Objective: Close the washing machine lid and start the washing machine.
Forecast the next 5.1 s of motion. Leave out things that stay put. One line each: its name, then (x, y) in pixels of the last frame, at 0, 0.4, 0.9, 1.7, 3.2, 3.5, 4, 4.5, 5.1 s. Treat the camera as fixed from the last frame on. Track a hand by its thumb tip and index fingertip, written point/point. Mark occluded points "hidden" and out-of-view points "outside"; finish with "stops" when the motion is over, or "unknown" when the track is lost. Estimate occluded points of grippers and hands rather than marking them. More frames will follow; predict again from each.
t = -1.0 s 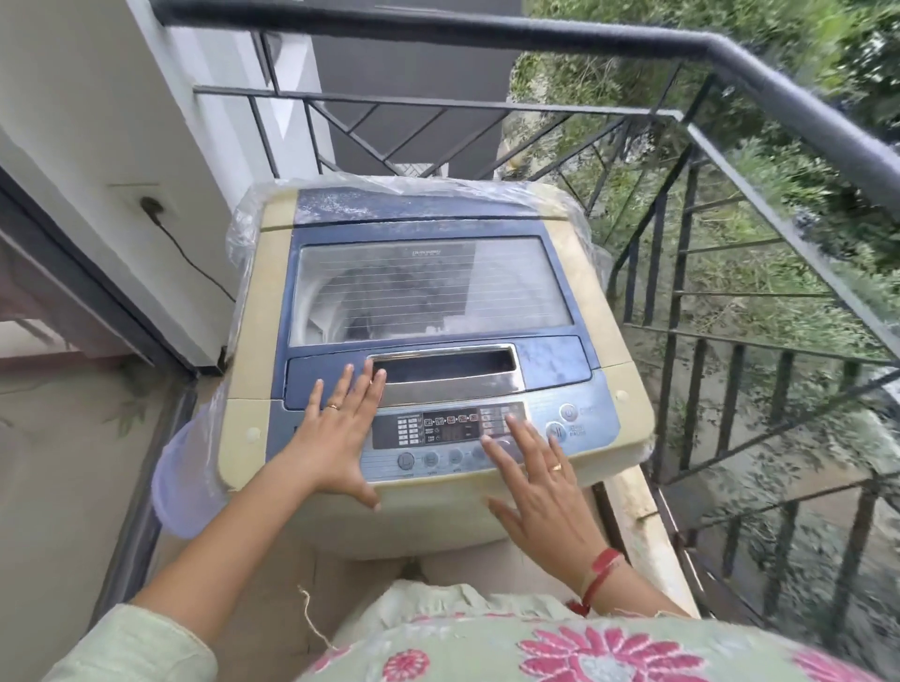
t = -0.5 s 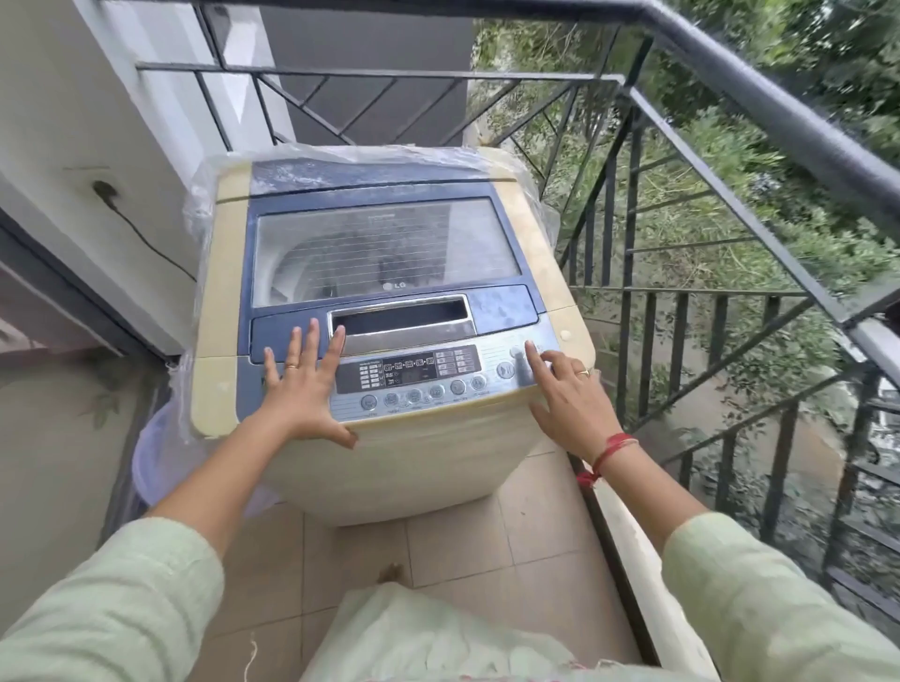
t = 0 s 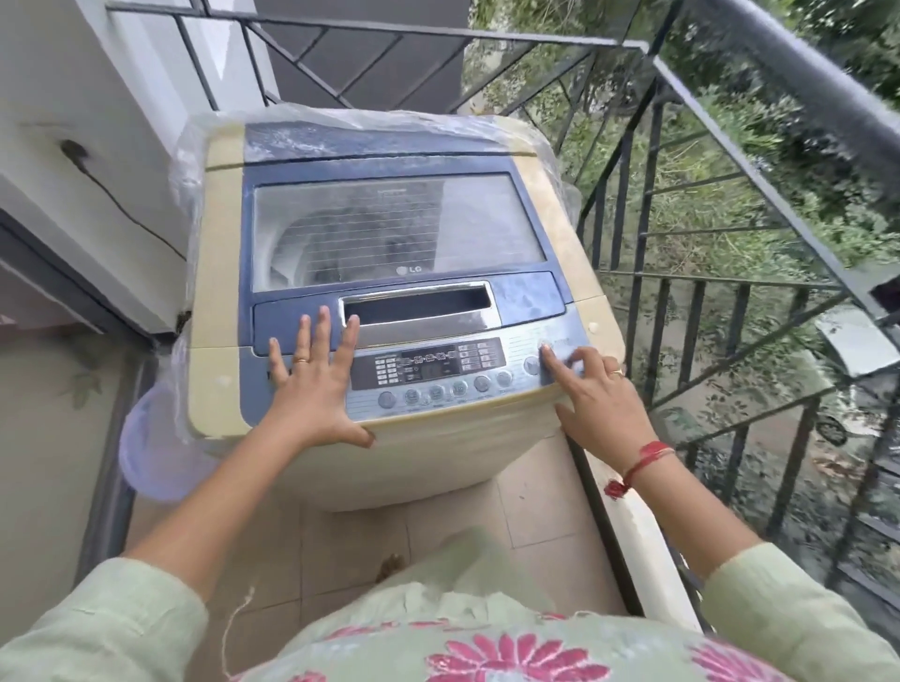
right hand: (566, 403)/(547, 347) (535, 421)/(548, 343) (583, 381)/(541, 333) (482, 397)/(466, 375) (408, 464)/(383, 389) (454, 466)/(433, 388) (453, 449)/(435, 376) (456, 451)/(439, 378) (501, 446)/(493, 374)

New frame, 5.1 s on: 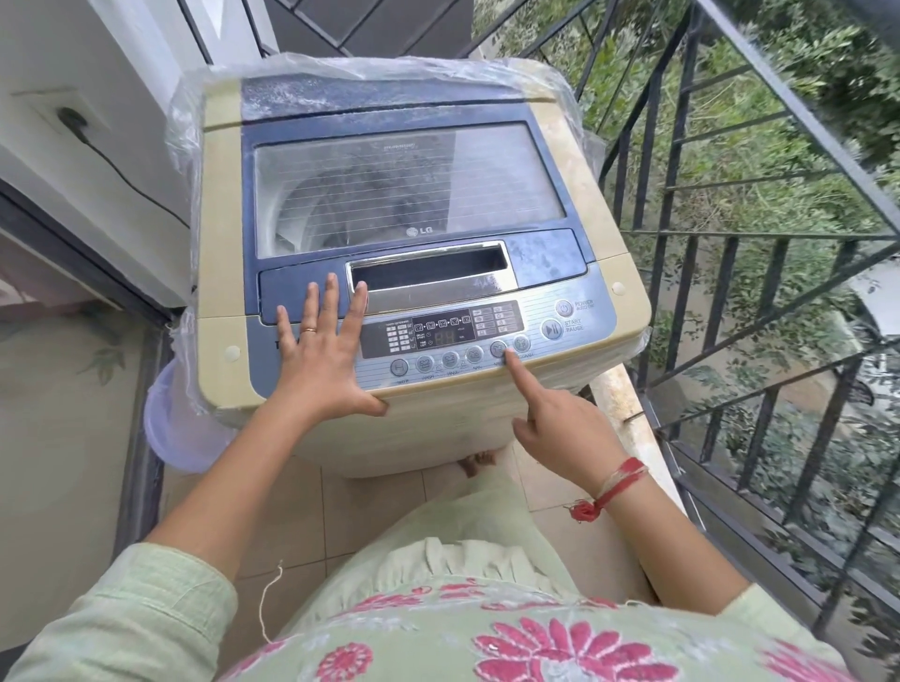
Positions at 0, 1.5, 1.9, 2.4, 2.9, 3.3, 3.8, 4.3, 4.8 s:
right hand: (517, 412)/(508, 338) (534, 407)/(528, 334) (526, 405)/(529, 328) (536, 403)/(522, 375) (564, 392)/(554, 372) (547, 381)/(517, 328) (587, 364)/(561, 312) (571, 328)/(553, 326) (586, 422)/(582, 424)

